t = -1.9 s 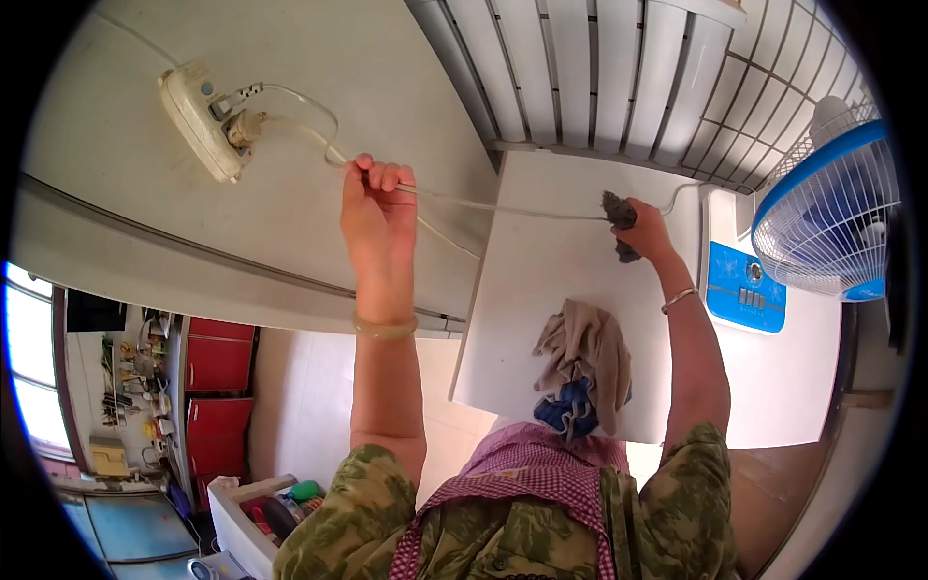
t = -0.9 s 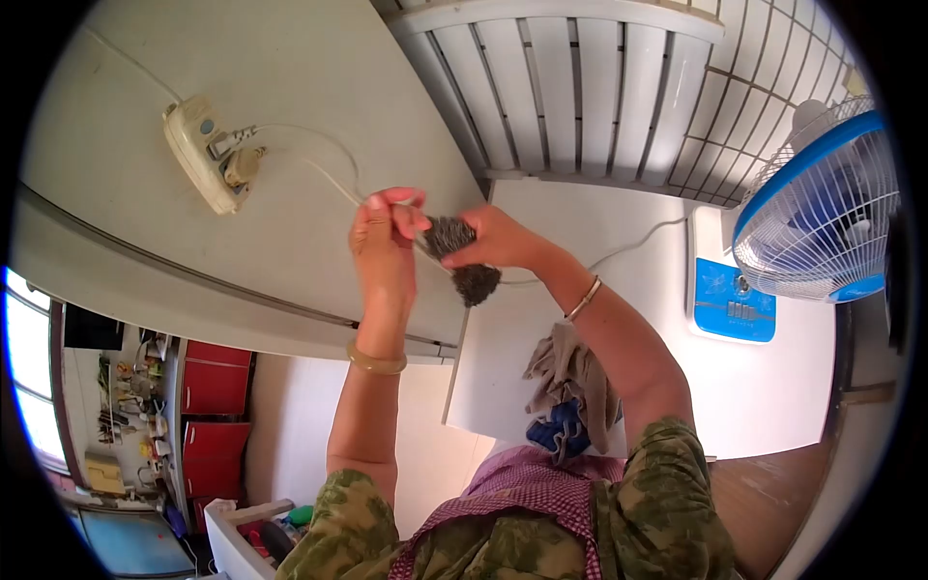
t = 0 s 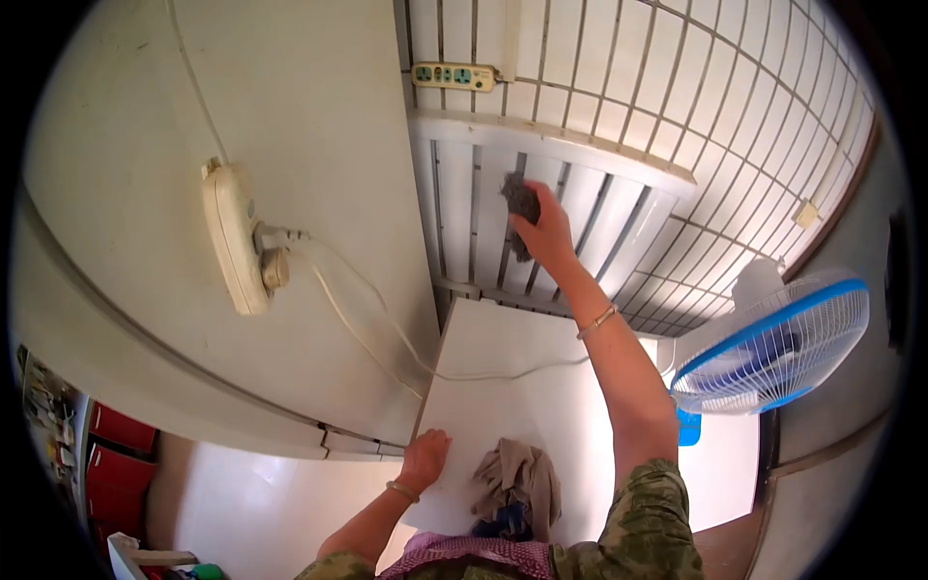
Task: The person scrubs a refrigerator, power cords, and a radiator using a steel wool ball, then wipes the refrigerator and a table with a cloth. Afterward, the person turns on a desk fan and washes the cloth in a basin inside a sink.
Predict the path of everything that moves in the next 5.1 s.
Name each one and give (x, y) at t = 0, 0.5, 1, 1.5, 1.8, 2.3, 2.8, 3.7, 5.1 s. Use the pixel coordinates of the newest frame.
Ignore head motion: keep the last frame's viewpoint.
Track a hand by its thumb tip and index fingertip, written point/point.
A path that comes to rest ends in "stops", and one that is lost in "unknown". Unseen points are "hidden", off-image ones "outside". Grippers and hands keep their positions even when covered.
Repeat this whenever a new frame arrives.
steel wool ball: (521, 212) (419, 105) (470, 122) (442, 131) (454, 130) (514, 138) (589, 151) (646, 161) (675, 173)
left hand: (448, 442)/(440, 443) (450, 445)/(444, 446) (450, 438)/(444, 440) (445, 441)/(446, 440) (446, 438)/(445, 442) (447, 467)/(445, 450) (446, 462)/(444, 444) (443, 445)/(441, 436) (445, 443)/(445, 439)
right hand: (512, 218)/(525, 188) (424, 119)/(422, 101) (472, 120)/(475, 114) (429, 115)/(436, 112) (448, 115)/(448, 109) (509, 122)/(511, 117) (589, 138)/(590, 131) (646, 149)/(648, 148) (684, 162)/(686, 163)

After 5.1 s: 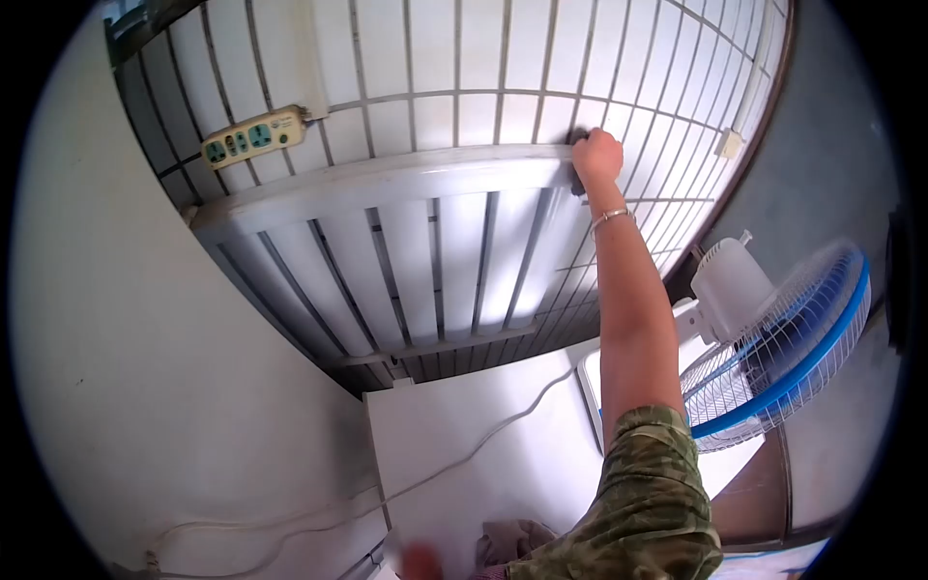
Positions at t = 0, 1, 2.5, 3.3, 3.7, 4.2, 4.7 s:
steel wool ball: (577, 158) (559, 163) (516, 173) (507, 163) (496, 168) (481, 173) (467, 179)
right hand: (586, 142)/(587, 141) (566, 145)/(567, 142) (519, 151)/(518, 152) (498, 143)/(499, 144) (268, 193)/(271, 193) (252, 196)/(253, 196) (469, 156)/(470, 152)

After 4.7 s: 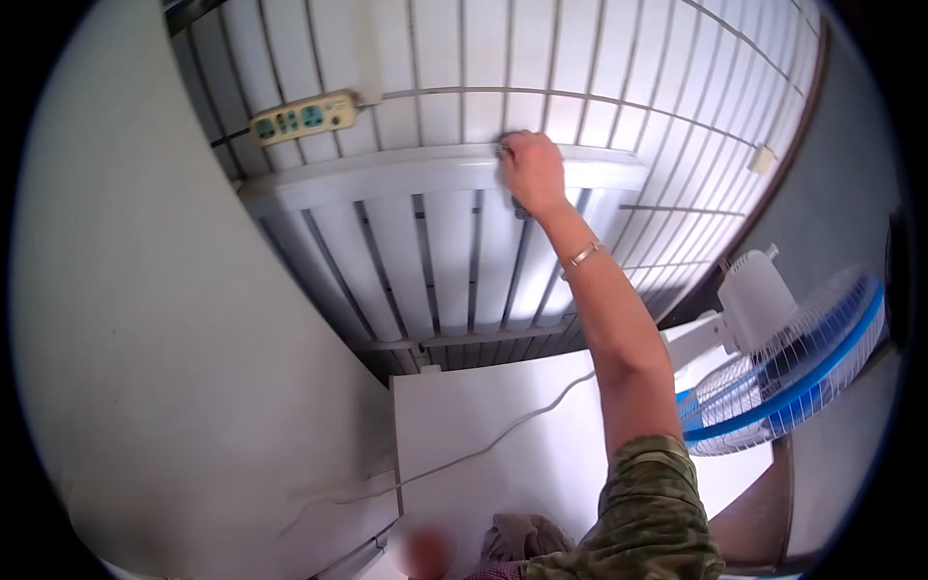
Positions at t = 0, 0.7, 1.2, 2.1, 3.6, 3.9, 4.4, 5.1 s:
steel wool ball: (512, 174) (597, 246) (404, 26) (471, 174) outside outside outside hidden
beige cloth: (525, 538) (525, 538) (525, 538) (525, 538) (520, 556) outside outside hidden
left hand: (436, 542)/(435, 531) (434, 540)/(433, 536) (436, 542)/(436, 531) (436, 535)/(432, 539) outside outside outside unknown
right hand: (515, 152)/(516, 148) (620, 235)/(605, 228) (409, 32)/(403, 14) (490, 147)/(493, 129) (535, 555)/(536, 548) outside outside unknown

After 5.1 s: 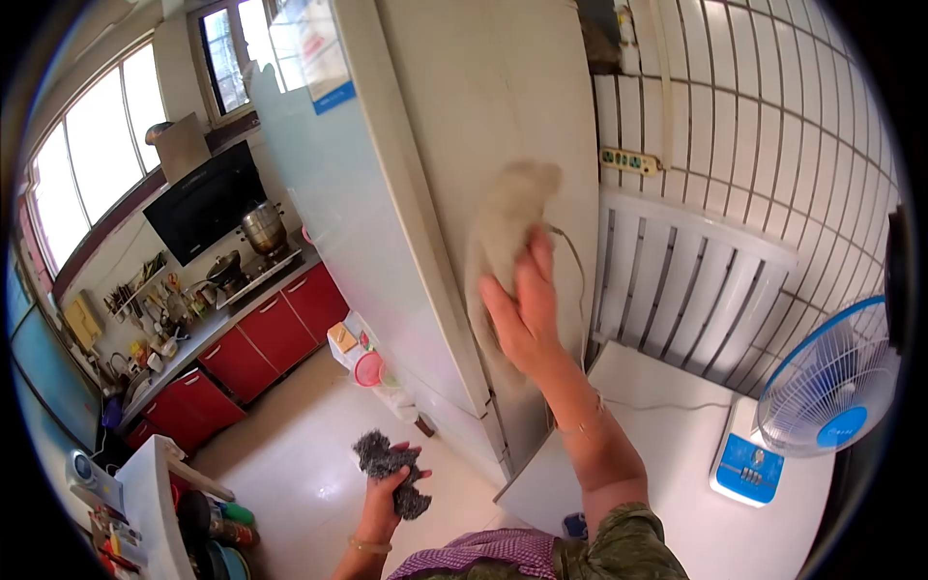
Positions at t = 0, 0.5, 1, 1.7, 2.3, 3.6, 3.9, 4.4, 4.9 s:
steel wool ball: (389, 471) (347, 489) (354, 469) (360, 475) (365, 440) (393, 442) (394, 445) (367, 431) (385, 432)
beige cloth: (506, 246) (439, 86) (448, 181) (464, 113) (422, 127) (531, 152) (593, 146) (520, 40) (558, 122)
left hand: (408, 471)/(404, 445) (357, 483)/(353, 466) (370, 467)/(361, 445) (374, 469)/(367, 450) (382, 437)/(373, 415) (410, 441)/(401, 420) (411, 443)/(402, 423) (389, 428)/(371, 414) (404, 427)/(387, 412)
right hand: (494, 279)/(505, 229) (401, 46)/(417, 13) (419, 180)/(419, 136) (442, 62)/(462, 35) (414, 89)/(423, 72) (534, 147)/(522, 126) (584, 97)/(587, 84) (494, 18)/outside (547, 30)/(554, 27)

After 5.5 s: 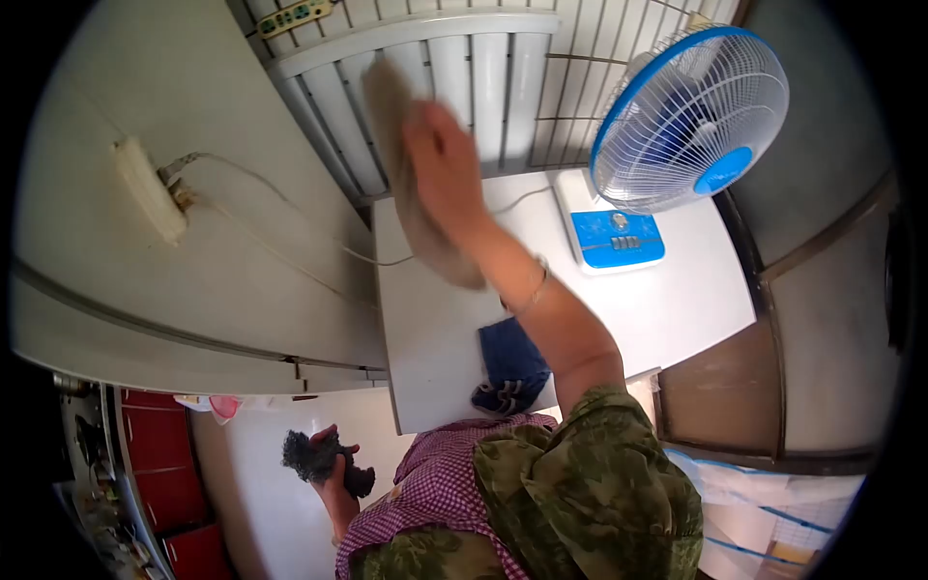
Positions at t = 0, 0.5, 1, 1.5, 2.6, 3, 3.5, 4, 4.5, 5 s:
steel wool ball: (322, 461) (385, 407) (315, 471) (292, 495) (298, 501) (307, 484) (326, 468) (339, 472) (346, 467) (387, 411)
beige cloth: (407, 167) (367, 354) (338, 428) (314, 455) (332, 469) (351, 459) (371, 447) (383, 450) (388, 440) (397, 374)
cream power strip with blue button: (151, 190) (151, 190) (151, 190) (130, 228) (148, 196) stops
left hand: (347, 452)/(325, 430) (406, 420)/(394, 388) (354, 483)/(337, 448) (327, 502)/(307, 473) (328, 509)/(314, 479) (334, 497)/(324, 469) (359, 481)/(348, 455) (374, 470)/(362, 445) (388, 471)/(372, 444) (427, 421)/(403, 385)
right hand: (404, 127)/(399, 120) (372, 367)/(366, 354) (212, 159)/(207, 149) (148, 215)/(168, 206) (203, 192)/(197, 150) (450, 262)/(441, 251) (627, 265)/(627, 248) (641, 256)/(636, 241) (640, 253)/(632, 236) (414, 365)/(389, 336)

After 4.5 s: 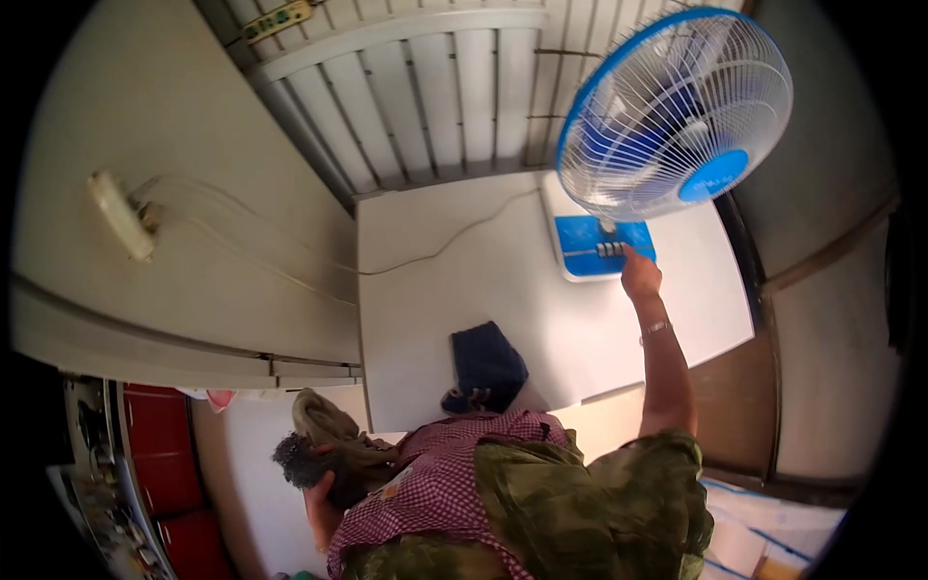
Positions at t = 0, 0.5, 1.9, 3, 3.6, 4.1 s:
steel wool ball: (302, 463) (334, 415) (172, 422) (197, 443) (189, 435) (198, 448)
beige cloth: (342, 441) (347, 380) hidden (124, 123) (266, 175) (277, 139)
left hand: (338, 471)/(329, 443) (368, 429)/(351, 391) (173, 386)/(135, 390) (199, 407)/(153, 413) (194, 398)/(146, 404) (180, 416)/(156, 423)
right hand: (628, 261)/(621, 243) (363, 372)/(346, 342) unknown

